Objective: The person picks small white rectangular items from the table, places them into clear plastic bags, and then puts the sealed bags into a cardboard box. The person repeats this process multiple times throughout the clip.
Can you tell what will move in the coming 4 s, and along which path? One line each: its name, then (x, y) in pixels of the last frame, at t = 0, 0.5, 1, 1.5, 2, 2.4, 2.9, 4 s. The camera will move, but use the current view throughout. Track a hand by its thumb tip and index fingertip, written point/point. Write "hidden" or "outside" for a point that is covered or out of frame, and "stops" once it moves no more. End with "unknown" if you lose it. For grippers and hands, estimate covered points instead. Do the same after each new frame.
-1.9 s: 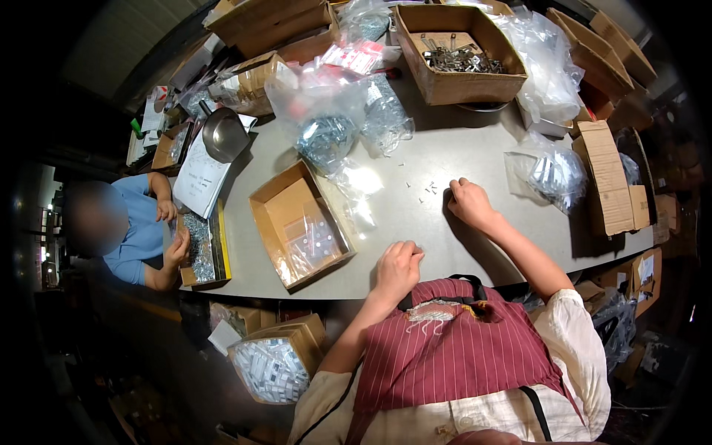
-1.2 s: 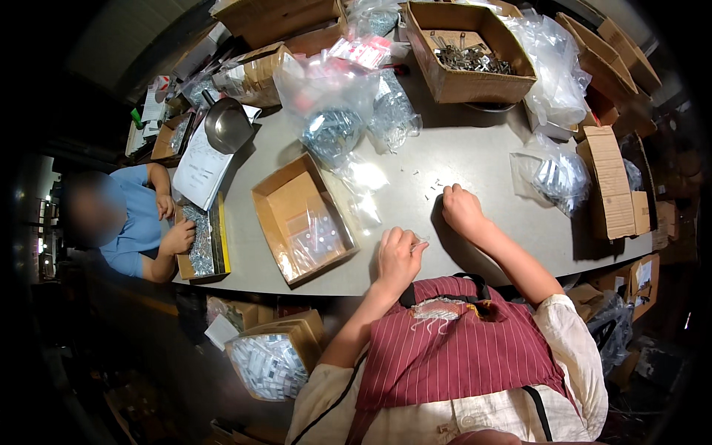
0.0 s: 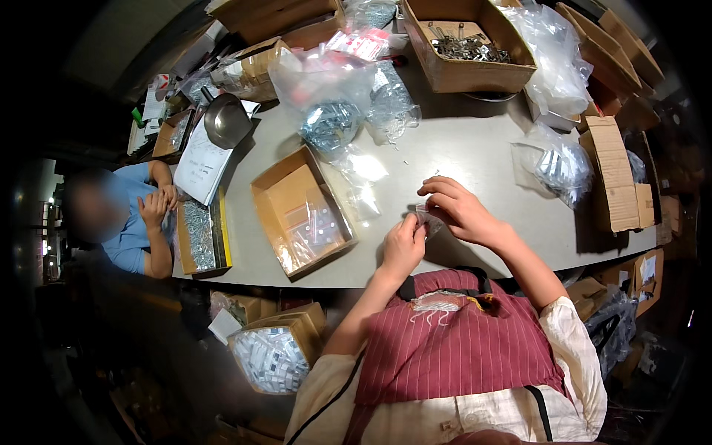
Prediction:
small clear zip bag: (428, 219) (370, 175) stops
small clear zip bag: hidden (323, 220) (326, 200) (411, 239) (415, 255) (427, 248) (427, 244) (406, 210)
second pinch of small screws: (435, 174) (435, 174) (435, 174) (435, 174) (438, 171) (425, 185) (441, 182) hidden
left hand: (422, 230)/(420, 221) (313, 196)/(293, 189) (310, 187)/(317, 179) (391, 233)/(385, 211) (404, 238)/(406, 236) (413, 235)/(412, 234) (419, 223)/(411, 225) (378, 203)/(370, 191)
right hand: (434, 214)/(430, 205) (384, 168)/(374, 152) (397, 203)/(392, 168) (418, 231)/(411, 222) (445, 178)/(439, 173) (433, 196)/(430, 188) (447, 191)/(447, 184) (429, 207)/(424, 197)

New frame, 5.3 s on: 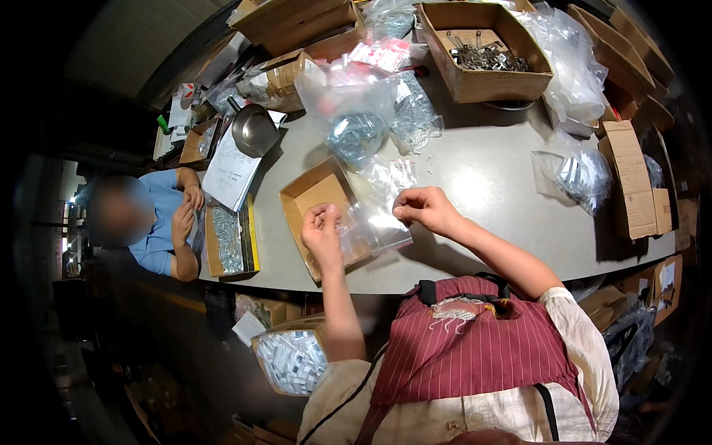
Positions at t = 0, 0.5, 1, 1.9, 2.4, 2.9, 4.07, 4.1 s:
small clear zip bag: (384, 226) (368, 218) (372, 208) (403, 205) stops
small clear zip bag: (349, 231) (349, 229) (350, 236) (395, 242) (449, 260) hidden (472, 224) (471, 224)
left hand: (331, 206)/(332, 206) (332, 218)/(336, 212) (356, 227)/(351, 220) (406, 243)/(408, 232) (451, 265)/(456, 257) (451, 261)/(444, 263) (474, 233)/(469, 216) (474, 233)/(469, 216)
right hand: (395, 212)/(397, 214) (388, 206)/(386, 213) (387, 204)/(385, 207) (443, 186)/(434, 181) (479, 214)/(473, 202) (481, 208)/(476, 199) (487, 212)/(484, 205) (490, 208)/(487, 201)

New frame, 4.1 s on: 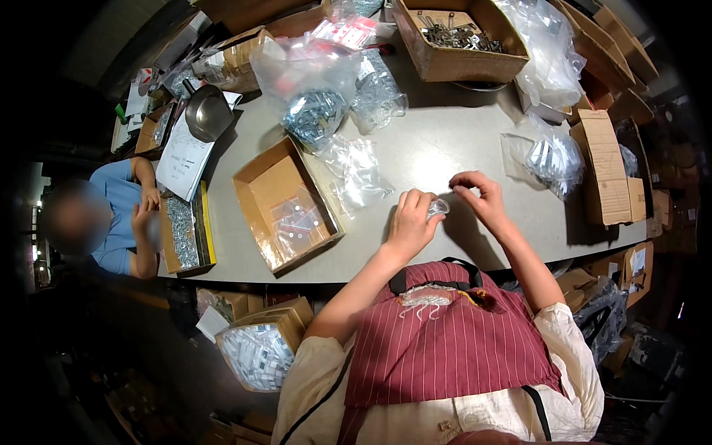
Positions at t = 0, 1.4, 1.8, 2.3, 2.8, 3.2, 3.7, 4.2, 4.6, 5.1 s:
small clear zip bag: (438, 207) (356, 171) (356, 171) (356, 171) (356, 171) (356, 171) (356, 171) (356, 171) (356, 171) hidden
small clear zip bag: hidden hidden (306, 215) (309, 205) (384, 191) (380, 199) (370, 188) stops
small clear zip bag: hidden hidden hidden (309, 211) (384, 208) (364, 222) (374, 226) (388, 231) (400, 236) (415, 241)
third pinch of small screws: hidden hidden hidden hidden hidden hidden hidden (388, 126) (423, 144) (429, 157)
left hand: (440, 216)/(434, 199) (310, 205)/(298, 201) (300, 203)/(288, 203) (295, 201)/(285, 186) (386, 210)/(373, 185) (369, 210)/(373, 200) (387, 231)/(388, 222) (407, 239)/(411, 233) (417, 241)/(405, 244) (422, 246)/(418, 233)
right hand: (457, 191)/(454, 183) (390, 171)/(386, 158) (396, 183)/(388, 175) (391, 183)/(382, 162) (392, 181)/(388, 176) (409, 240)/(404, 227) (407, 157)/(398, 145) (408, 150)/(390, 135) (443, 183)/(429, 162) (444, 249)/(425, 237)

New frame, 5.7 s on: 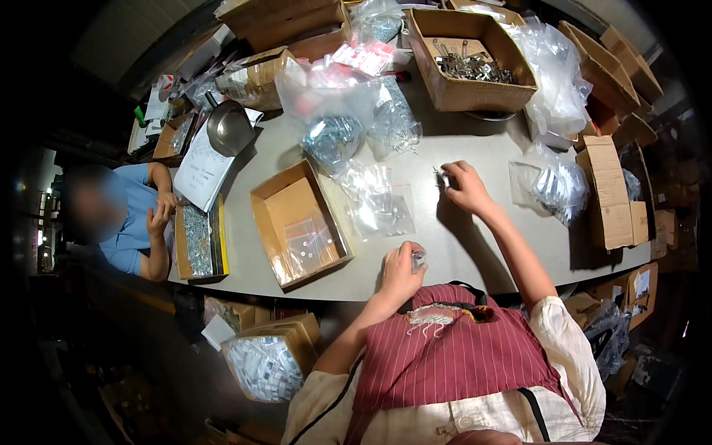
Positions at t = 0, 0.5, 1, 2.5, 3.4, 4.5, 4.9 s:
small clear zip bag: (417, 259) (423, 258) (437, 242) (431, 246) (387, 212) stops
small clear zip bag: hidden hidden hidden hidden (318, 228) (403, 242) (412, 254)
third pinch of small screws: (442, 176) (437, 199) (465, 202) (435, 238) hidden hidden hidden
fourth pinch of small screws: hidden hidden hidden hidden hidden (412, 156) (434, 177)
left hand: (423, 266)/(418, 251) (429, 264)/(424, 250) (445, 253)/(442, 234) (437, 250)/(438, 233) (321, 228)/(315, 223) (409, 250)/(410, 246) (429, 252)/(417, 251)
right hand: (450, 192)/(441, 174) (446, 209)/(440, 201) (467, 205)/(466, 199) (444, 243)/(442, 235) (413, 213)/(405, 197) (424, 183)/(418, 164) (456, 220)/(449, 198)

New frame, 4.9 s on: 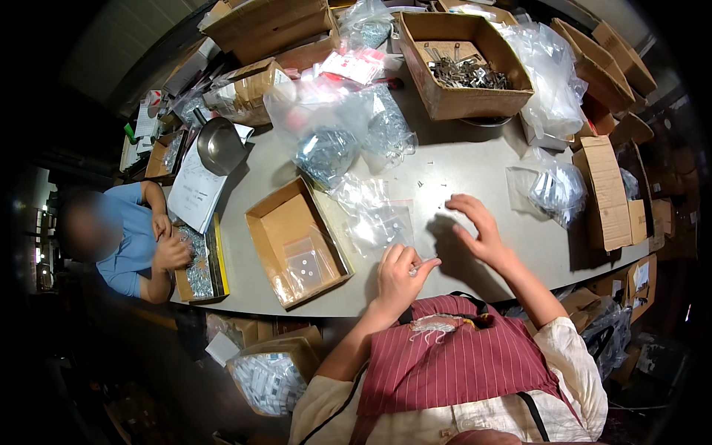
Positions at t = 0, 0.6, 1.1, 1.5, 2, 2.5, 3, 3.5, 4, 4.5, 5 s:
small clear zip bag: (413, 267) (454, 277) (447, 274) (446, 275) (441, 264) (422, 267) (416, 254) (420, 259) (415, 260) (390, 270) (383, 282)
fourth pinch of small screws: (424, 184) (424, 184) (424, 184) (424, 184) (424, 184) (435, 183) (424, 237) hidden hidden hidden hidden
left hand: (430, 264)/(418, 264) (438, 290)/(441, 275) (444, 281)/(442, 267) (441, 272)/(430, 268) (434, 267)/(431, 246) (429, 266)/(428, 252) (431, 261)/(424, 243) (431, 261)/(429, 247) (425, 261)/(421, 243) (404, 266)/(400, 250) (396, 274)/(390, 258)
right hand: (456, 231)/(448, 210) (467, 274)/(454, 259) (456, 270)/(452, 261) (465, 270)/(453, 256) (457, 283)/(438, 266) (442, 191)/(445, 184) (435, 248)/(432, 234) (425, 185)/(429, 181) (434, 242)/(433, 238) (441, 234)/(436, 226) (423, 254)/(424, 244)

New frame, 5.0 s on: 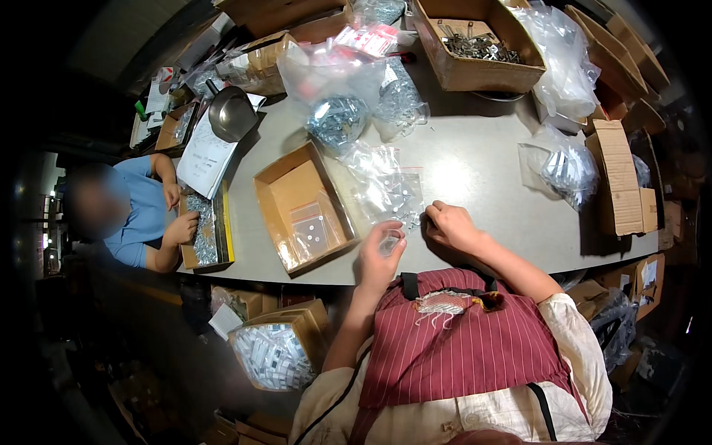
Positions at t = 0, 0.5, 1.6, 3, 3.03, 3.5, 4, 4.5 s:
small clear zip bag: (389, 244) (411, 241) (394, 200) (394, 200) (394, 200) (394, 200) hidden hidden
small clear zip bag: hidden (309, 227) (317, 224) (332, 221) (331, 218) (405, 227) (397, 215) (400, 207)
left hand: (404, 243)/(398, 226) (421, 245)/(418, 220) (312, 203)/(303, 201) (353, 224)/(343, 211) (363, 226)/(353, 210) (384, 233)/(383, 219) (384, 232)/(387, 224) (402, 228)/(405, 221)
right hand: (432, 226)/(433, 216) (427, 237)/(423, 229) (444, 191)/(439, 183) (442, 199)/(434, 164) (438, 211)/(431, 169) (430, 210)/(422, 198) (437, 152)/(431, 143) (458, 166)/(452, 160)

